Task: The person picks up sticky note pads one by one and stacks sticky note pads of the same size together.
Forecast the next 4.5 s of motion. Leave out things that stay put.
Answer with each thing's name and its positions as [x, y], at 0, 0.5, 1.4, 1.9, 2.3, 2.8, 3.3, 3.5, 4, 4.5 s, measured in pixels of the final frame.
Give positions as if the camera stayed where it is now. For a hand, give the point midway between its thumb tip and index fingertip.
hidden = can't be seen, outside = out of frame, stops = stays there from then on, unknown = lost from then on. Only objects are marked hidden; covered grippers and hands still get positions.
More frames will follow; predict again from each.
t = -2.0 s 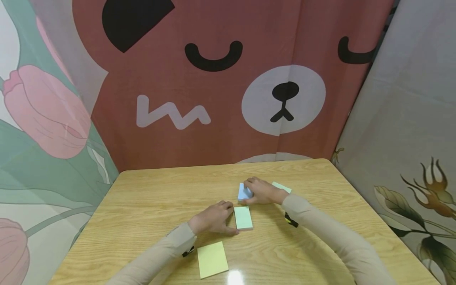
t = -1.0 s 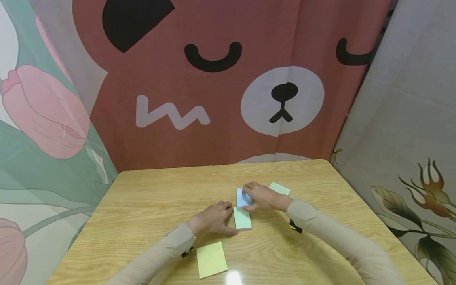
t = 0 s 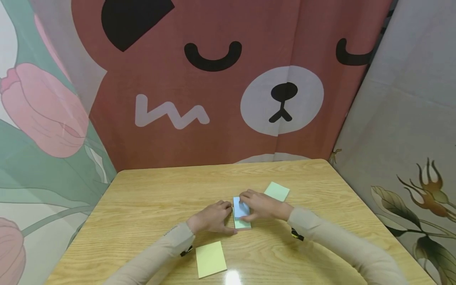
blue rectangular sticky note pad: [242, 207] [241, 210] [241, 213] stops
right hand: [242, 211] [242, 214] [242, 219] [242, 220] [242, 220] [241, 220] [242, 222] [241, 221] [240, 220] [239, 217]

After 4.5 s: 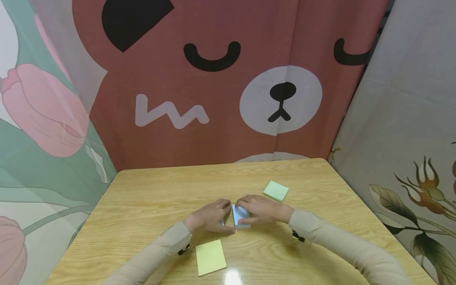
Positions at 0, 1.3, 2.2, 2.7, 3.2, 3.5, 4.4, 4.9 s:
left hand: [236, 218] [231, 213] [225, 218] [224, 223] [224, 233] [224, 240] [222, 252] [222, 257]
right hand: [238, 215] [243, 208] [251, 201] [255, 197] [261, 195] [265, 194] [269, 190] [272, 191]

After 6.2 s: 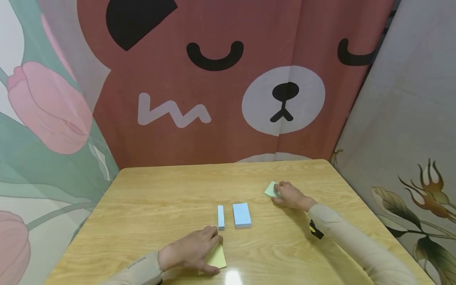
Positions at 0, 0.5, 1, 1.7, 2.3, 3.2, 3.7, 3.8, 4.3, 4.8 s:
green square sticky note pad: [276, 191] [276, 191] [275, 191] [275, 191] [275, 191] [274, 195] [272, 197] [272, 198] [270, 202] [268, 205]
right hand: [276, 196] [276, 196] [276, 196] [277, 194] [277, 194] [274, 197] [273, 199] [273, 199] [270, 203] [268, 206]

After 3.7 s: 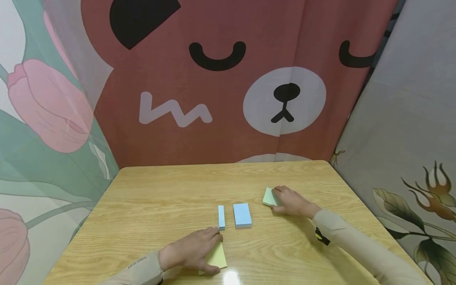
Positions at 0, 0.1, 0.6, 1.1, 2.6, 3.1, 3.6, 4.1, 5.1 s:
green square sticky note pad: [273, 197] [273, 198] [271, 202] [269, 205] [266, 213] stops
right hand: [274, 199] [274, 199] [271, 203] [269, 206] [266, 216] [266, 216] [267, 215] [275, 215] [278, 215]

